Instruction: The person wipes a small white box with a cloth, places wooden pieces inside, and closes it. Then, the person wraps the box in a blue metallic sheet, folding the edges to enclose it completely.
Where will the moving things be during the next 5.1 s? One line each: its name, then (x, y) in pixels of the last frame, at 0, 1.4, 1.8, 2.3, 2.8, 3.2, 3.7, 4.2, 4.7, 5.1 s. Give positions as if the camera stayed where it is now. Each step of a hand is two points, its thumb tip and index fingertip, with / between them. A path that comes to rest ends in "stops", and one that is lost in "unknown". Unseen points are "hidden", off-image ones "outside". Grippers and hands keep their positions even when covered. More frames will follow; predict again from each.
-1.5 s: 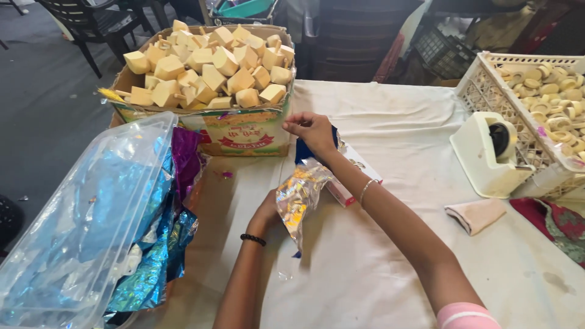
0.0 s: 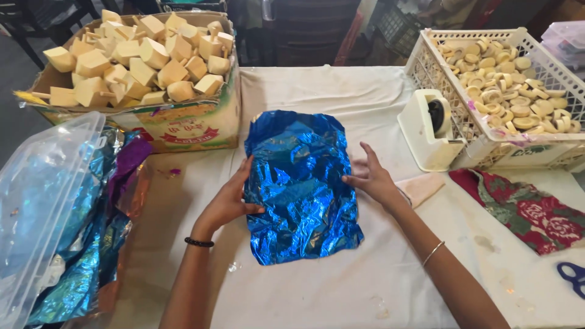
blue metallic wrapping sheet: (302, 186) (306, 215) (307, 203) (308, 212) (293, 201) (301, 208) (272, 188) (122, 183) (313, 181) (273, 188)
left hand: (265, 214)/(254, 154) (266, 224)/(268, 178) (265, 214)/(257, 164) (263, 183)/(245, 161) (255, 170)/(238, 143) (259, 181)/(245, 167) (218, 167)/(234, 159) (159, 244)/(150, 224) (329, 239)/(360, 214) (297, 248)/(311, 205)
right hand: (343, 181)/(358, 142) (353, 178)/(349, 164) (354, 173)/(352, 172) (349, 171)/(346, 172) (345, 182)/(343, 182) (343, 182)/(344, 187) (343, 178)/(338, 179) (342, 181)/(338, 180) (349, 181)/(347, 180) (347, 175)/(345, 173)

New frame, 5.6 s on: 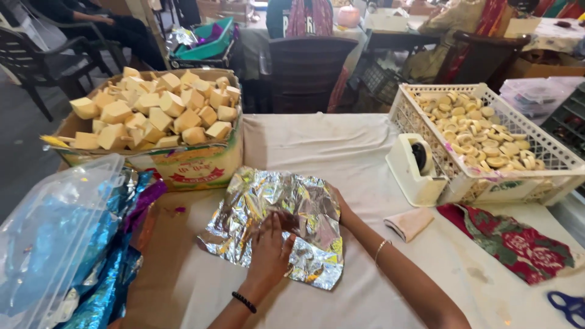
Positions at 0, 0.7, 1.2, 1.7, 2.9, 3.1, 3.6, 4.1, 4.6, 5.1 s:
blue metallic wrapping sheet: (276, 224) (318, 228) (325, 215) (334, 229) (336, 237) (335, 233) (336, 226) (331, 230) (331, 230) (336, 229)
small white box: hidden (391, 199) (448, 189) (444, 193) (367, 245) (366, 238) (364, 230) (365, 231) (360, 231) (356, 228)
left hand: (290, 235)/(272, 213) (330, 249)/(325, 222) (325, 243)/(328, 239) (351, 245)/(354, 229) (330, 210)/(336, 202) (346, 208)/(353, 205) (333, 184)/(337, 173) (316, 170)/(311, 170) (321, 170)/(318, 169) (326, 166)/(322, 165)
right hand: (316, 190)/(311, 188) (385, 202)/(380, 198) (422, 205)/(426, 182) (420, 210)/(418, 191) (362, 260)/(341, 238) (362, 259)/(340, 238) (359, 257)/(338, 235) (359, 256)/(339, 235) (358, 256)/(337, 233) (353, 250)/(336, 223)

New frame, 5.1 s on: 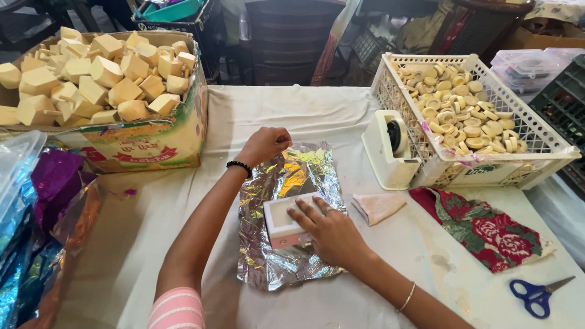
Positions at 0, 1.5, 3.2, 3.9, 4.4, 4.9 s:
small white box: (294, 219) (292, 206) stops
left hand: (290, 144)/(288, 142) (283, 223)/(284, 202) (284, 227)/(287, 207) (317, 325)/(318, 299) unknown
right hand: (309, 237)/(290, 208) (288, 218)/(291, 205) (338, 186)/(333, 190) (447, 164)/(453, 163) (441, 179)/(443, 176) (396, 188)/(400, 186)

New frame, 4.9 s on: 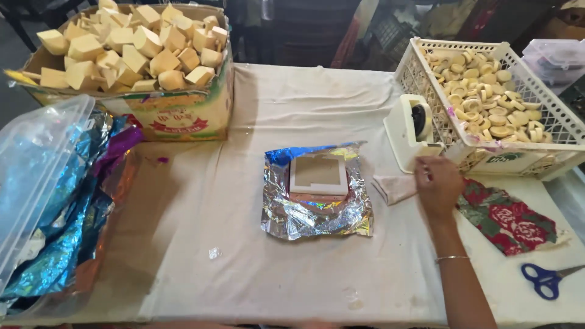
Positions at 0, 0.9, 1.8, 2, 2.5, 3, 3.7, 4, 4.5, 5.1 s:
blue metallic wrapping sheet: (316, 194) (316, 176) (317, 177) (318, 176) (319, 176) (320, 178) (319, 184) (319, 183) (320, 188) (320, 189)
right hand: (421, 160)/(424, 158) (353, 150)/(360, 138) (356, 148)/(357, 145) (355, 151)/(355, 143) (360, 153)/(358, 148) (356, 155)/(358, 146) (360, 155)/(357, 152) (356, 156)/(356, 153) (364, 164)/(359, 159) (364, 176)/(359, 172)

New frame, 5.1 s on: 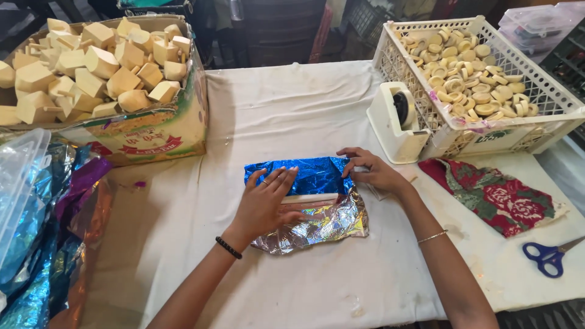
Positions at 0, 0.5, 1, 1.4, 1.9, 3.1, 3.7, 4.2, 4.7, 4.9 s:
left hand: (302, 216)/(294, 170) (295, 204)/(297, 184) (295, 208)/(294, 181) (288, 203)/(293, 179) (292, 205)/(294, 182) (289, 258)/(282, 228) (282, 244)/(278, 227) (280, 232)/(272, 227) (283, 242)/(281, 225) (296, 241)/(303, 214)
right hand: (351, 182)/(346, 179) (331, 185)/(320, 171) (321, 210)/(306, 178) (321, 208)/(310, 175) (322, 206)/(311, 183) (321, 208)/(316, 191) (321, 208)/(314, 191) (323, 210)/(317, 191) (327, 242)/(319, 195) (331, 247)/(319, 196)

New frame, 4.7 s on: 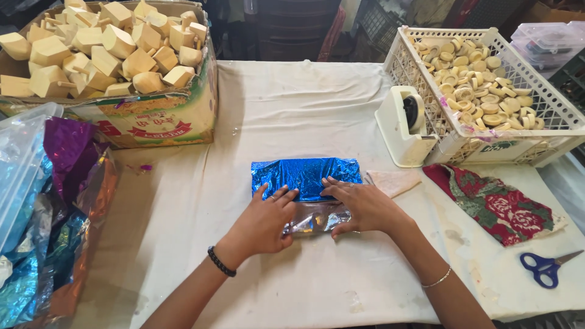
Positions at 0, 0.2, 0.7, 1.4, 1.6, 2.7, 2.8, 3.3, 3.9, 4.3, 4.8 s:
left hand: (288, 235)/(287, 218) (300, 235)/(309, 209) (324, 235)/(326, 224) (334, 244)/(335, 234) (340, 240)/(343, 226) (335, 228)/(342, 213) (338, 224)/(340, 214) (342, 199)/(341, 197) (296, 216)/(293, 200) (291, 220)/(297, 203) (284, 209)/(288, 180)
right hand: (331, 238)/(326, 191) (335, 243)/(326, 193) (342, 250)/(329, 194) (347, 215)/(327, 198) (346, 214)/(327, 198) (347, 223)/(324, 198) (347, 223)/(324, 198) (336, 226)/(339, 189) (340, 197)/(342, 189) (340, 204)/(334, 194) (339, 193)/(337, 188)

